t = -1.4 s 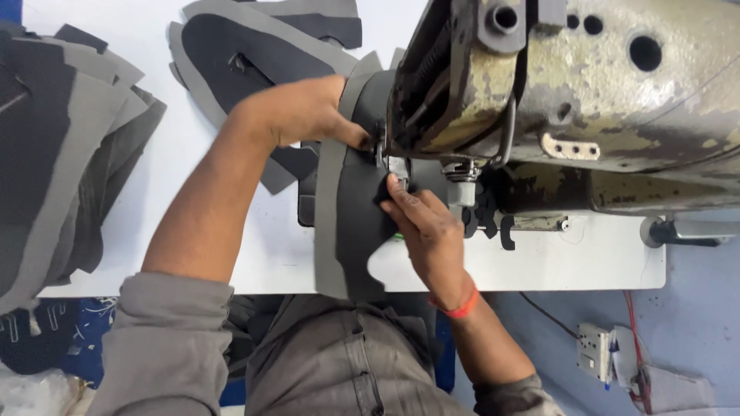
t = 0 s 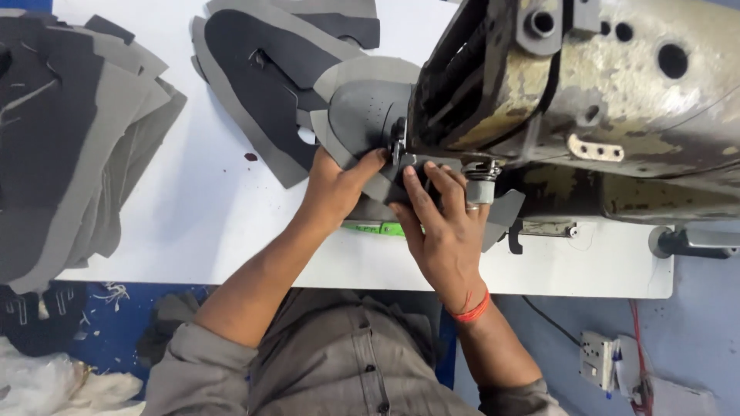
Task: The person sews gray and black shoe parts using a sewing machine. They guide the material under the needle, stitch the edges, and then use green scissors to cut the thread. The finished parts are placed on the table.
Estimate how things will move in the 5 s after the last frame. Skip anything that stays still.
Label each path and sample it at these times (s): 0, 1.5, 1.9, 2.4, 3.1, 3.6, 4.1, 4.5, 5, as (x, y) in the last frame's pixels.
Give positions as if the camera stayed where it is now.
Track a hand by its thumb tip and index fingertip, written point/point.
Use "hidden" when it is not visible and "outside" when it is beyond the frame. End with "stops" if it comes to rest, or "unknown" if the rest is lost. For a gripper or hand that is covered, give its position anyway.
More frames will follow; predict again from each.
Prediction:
gray and black shoe upper: (387, 156) (371, 184) (369, 181) (369, 177) (373, 165) (359, 173) (360, 180) (364, 179) (365, 193)
left hand: (383, 156)/(381, 144) (380, 174)/(374, 173) (378, 173)/(376, 169) (379, 167)/(379, 160) (395, 182)/(383, 175) (385, 180)/(370, 175) (386, 179)/(375, 177) (388, 173)/(374, 171) (384, 171)/(383, 172)
right hand: (394, 209)/(408, 174) (393, 207)/(424, 153) (388, 214)/(421, 158) (404, 197)/(423, 158) (440, 160)/(443, 150) (439, 175)/(452, 155) (407, 212)/(423, 178) (421, 187)/(428, 161) (441, 163)/(431, 148)

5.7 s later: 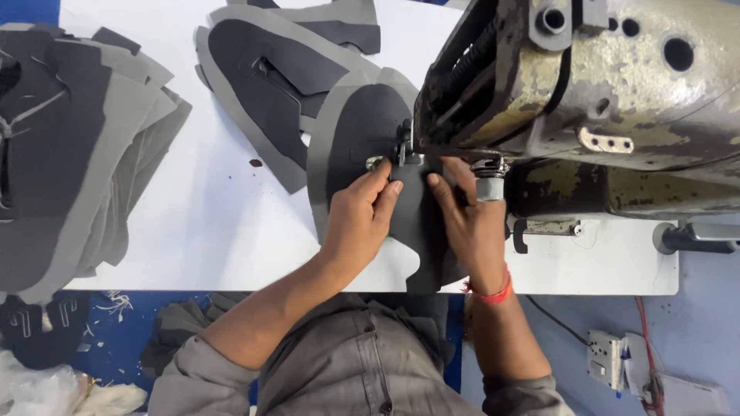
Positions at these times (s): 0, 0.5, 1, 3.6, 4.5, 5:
gray and black shoe upper: (382, 168) (383, 160) (373, 162) (370, 172) (370, 213) (368, 220)
green scissors: (417, 226) (417, 226) (417, 226) (417, 226) (430, 267) (451, 346)
left hand: (399, 185)/(393, 162) (404, 195)/(393, 159) (344, 151)/(333, 119) (367, 134)/(344, 123) (380, 180)/(358, 159) (381, 178)/(360, 155)
right hand: (432, 179)/(444, 169) (438, 155)/(441, 152) (438, 171)/(455, 154) (711, 266)/(705, 250) (428, 263)/(437, 247) (450, 361)/(452, 359)

